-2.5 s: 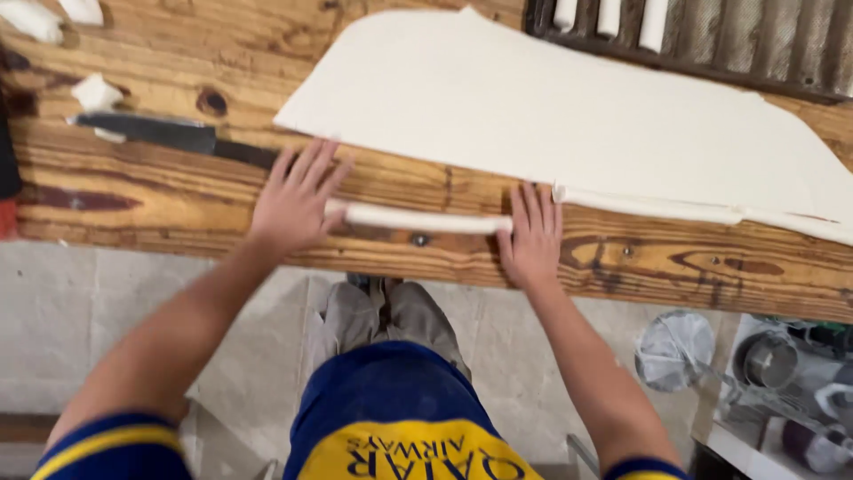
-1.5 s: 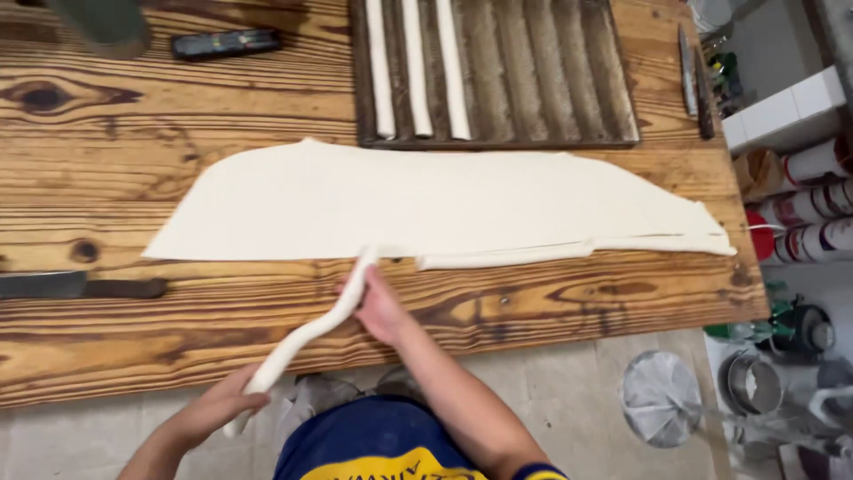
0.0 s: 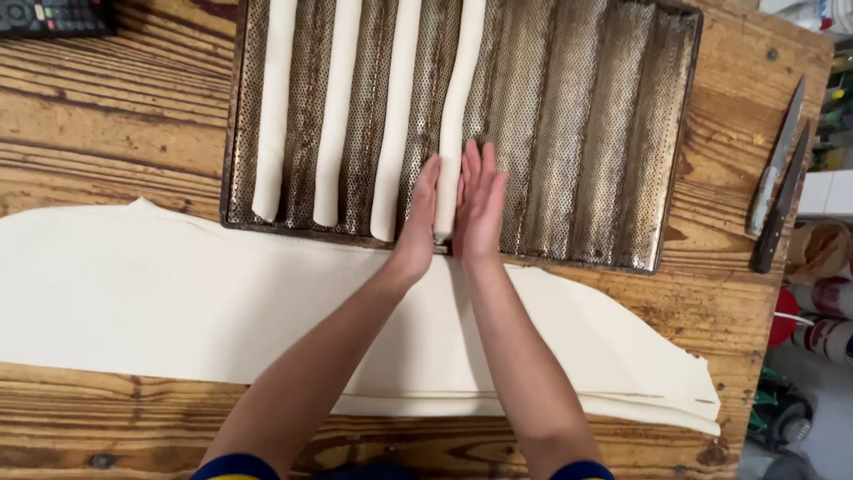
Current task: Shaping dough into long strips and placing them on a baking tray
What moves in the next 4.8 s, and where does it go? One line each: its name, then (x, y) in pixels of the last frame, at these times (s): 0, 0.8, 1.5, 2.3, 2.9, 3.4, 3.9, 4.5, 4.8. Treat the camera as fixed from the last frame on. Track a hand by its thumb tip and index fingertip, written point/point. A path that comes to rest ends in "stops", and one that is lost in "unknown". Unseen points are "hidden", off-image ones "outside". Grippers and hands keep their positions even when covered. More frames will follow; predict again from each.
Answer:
rolled dough strip: (433, 405) (433, 405) (408, 409) (371, 442) (367, 457) (367, 462) (366, 471) (372, 474) (375, 453)
left hand: (431, 190)/(433, 160) (460, 48)/(459, 24) (355, 423)/(369, 394) outside outside outside outside outside/(239, 464) (276, 464)/(255, 420)
right hand: (507, 178)/(490, 146) (530, 34)/(507, 21) (477, 426)/(467, 393) outside outside outside/(426, 474) outside/(460, 461) outside/(504, 450) (473, 467)/(492, 429)

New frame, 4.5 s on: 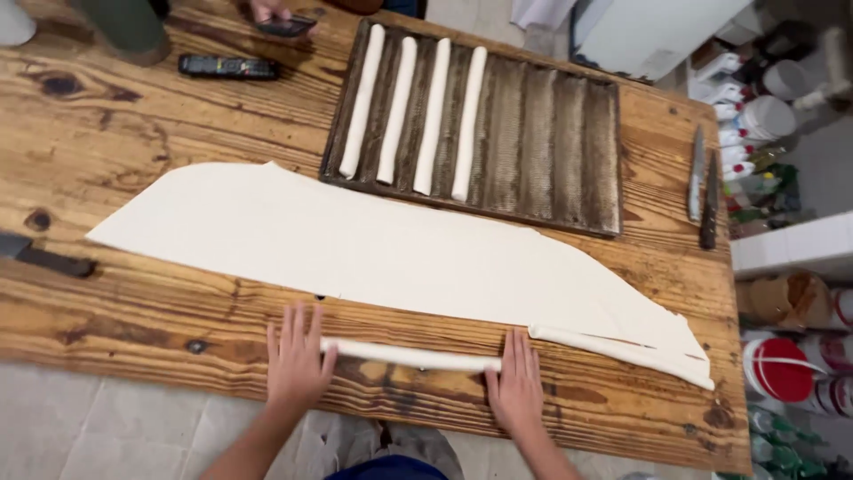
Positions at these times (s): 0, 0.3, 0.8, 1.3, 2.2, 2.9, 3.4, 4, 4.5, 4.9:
rolled dough strip: (407, 356) (409, 341) (422, 373) (488, 318) (506, 127) (499, 140) (499, 128) (503, 141) stops
left hand: (335, 345)/(318, 306) (339, 322)/(328, 290) (342, 402)/(354, 381) (458, 376)/(472, 369) (501, 168)/(497, 159) (505, 86)/(502, 80) (502, 73)/(504, 77) (532, 259)/(531, 250) (580, 385)/(587, 346) (583, 355)/(580, 334)
right hand: (489, 367)/(510, 334) (486, 346)/(500, 318) (491, 376)/(508, 354) (503, 229)/(469, 258) (531, 149)/(520, 148) (550, 72)/(524, 80) (545, 74)/(530, 76) (552, 289)/(551, 268) (655, 380)/(675, 355) (693, 378)/(688, 362)

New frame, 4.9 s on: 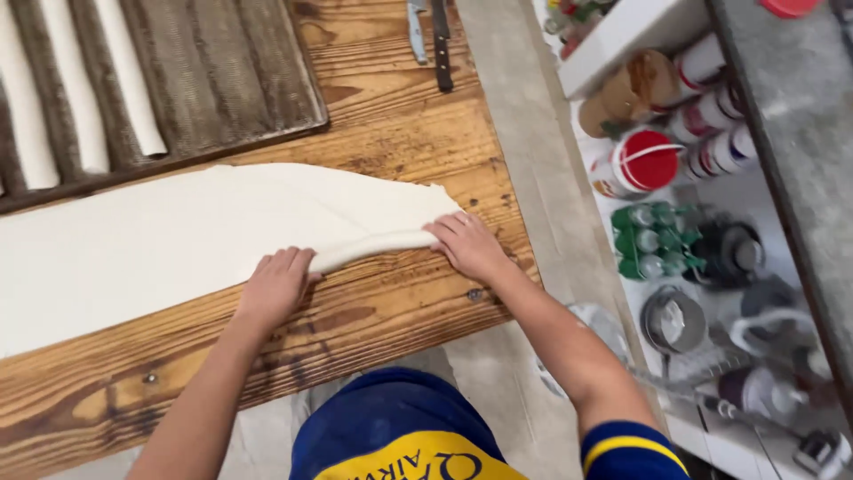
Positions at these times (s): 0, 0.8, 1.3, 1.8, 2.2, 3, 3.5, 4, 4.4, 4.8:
rolled dough strip: (377, 244) (351, 304) (342, 319) (331, 331) (321, 342) (333, 326) (351, 314) (361, 311) (266, 306) (99, 19)
left hand: (316, 279)/(311, 257) (418, 340)/(396, 300) (406, 340)/(375, 292) (369, 352)/(329, 322) (340, 336)/(283, 319) (310, 336)/(275, 306) (323, 342)/(310, 317) (347, 360)/(358, 334) (296, 355)/(305, 345) (194, 105)/(208, 109)
right hand: (432, 248)/(427, 232) (408, 317)/(398, 283) (400, 317)/(387, 285) (410, 317)/(395, 285) (413, 297)/(402, 269) (428, 266)/(410, 240) (453, 277)/(441, 255) (427, 234)/(415, 222) (324, 179)/(321, 180) outside

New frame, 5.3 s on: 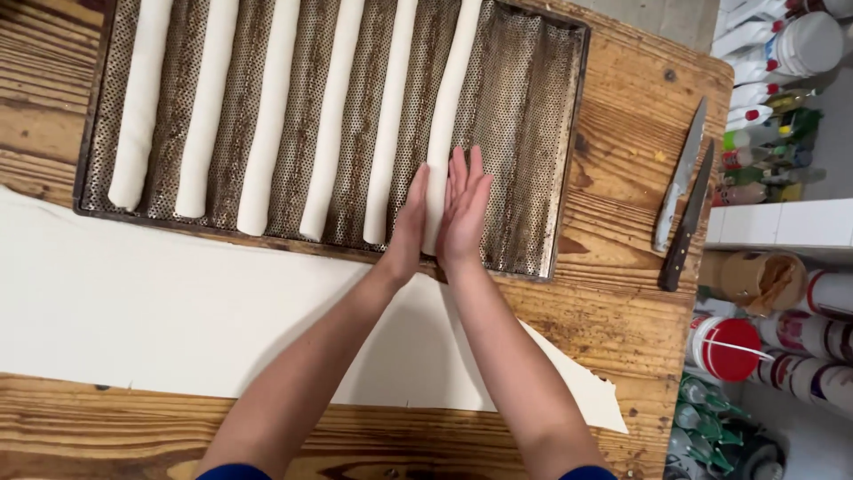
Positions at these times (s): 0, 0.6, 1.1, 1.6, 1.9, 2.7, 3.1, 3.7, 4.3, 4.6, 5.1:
rolled dough strip: (444, 123) (442, 132) (444, 129) (444, 127) (444, 121) (443, 110) (433, 134) (411, 167) stops
left hand: (415, 197)/(422, 166) (454, 37)/(453, 24) outside/(472, 10) (445, 14)/(477, 21) (433, 50)/(452, 44) (413, 192)/(424, 167) (360, 214)/(366, 174) (350, 273)/(351, 232) outside/(144, 471) outside outside
right hand: (494, 175)/(478, 144) (506, 24)/(502, 18) (504, 2)/outside (520, 27)/(493, 24) (508, 69)/(487, 63) (482, 177)/(469, 154) (456, 209)/(455, 184) (377, 267)/(392, 227) (352, 475)/(353, 441) outside/(359, 463) outside

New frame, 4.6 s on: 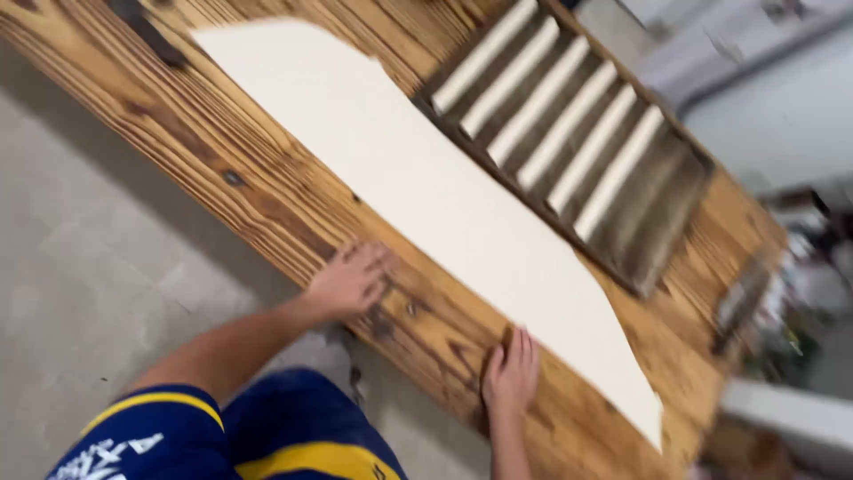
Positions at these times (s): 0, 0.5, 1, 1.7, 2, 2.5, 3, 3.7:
large flat dough sheet: (433, 207) (433, 207) (433, 207) (436, 207) (433, 213) (434, 225) (445, 236) (459, 236)
left hand: (384, 283)/(398, 259) (263, 207)/(280, 176) (182, 78)/(191, 44) (211, 59)/(233, 21) (204, 77)/(241, 52) (244, 91)/(277, 70) (290, 130)/(320, 103) (349, 164)/(374, 137)
right hand: (502, 348)/(518, 329) (353, 289)/(371, 265) (178, 92)/(204, 70) (220, 43)/(250, 28) (214, 71)/(246, 52) (289, 79)/(319, 63) (343, 118)/(373, 105) (403, 142)/(434, 141)

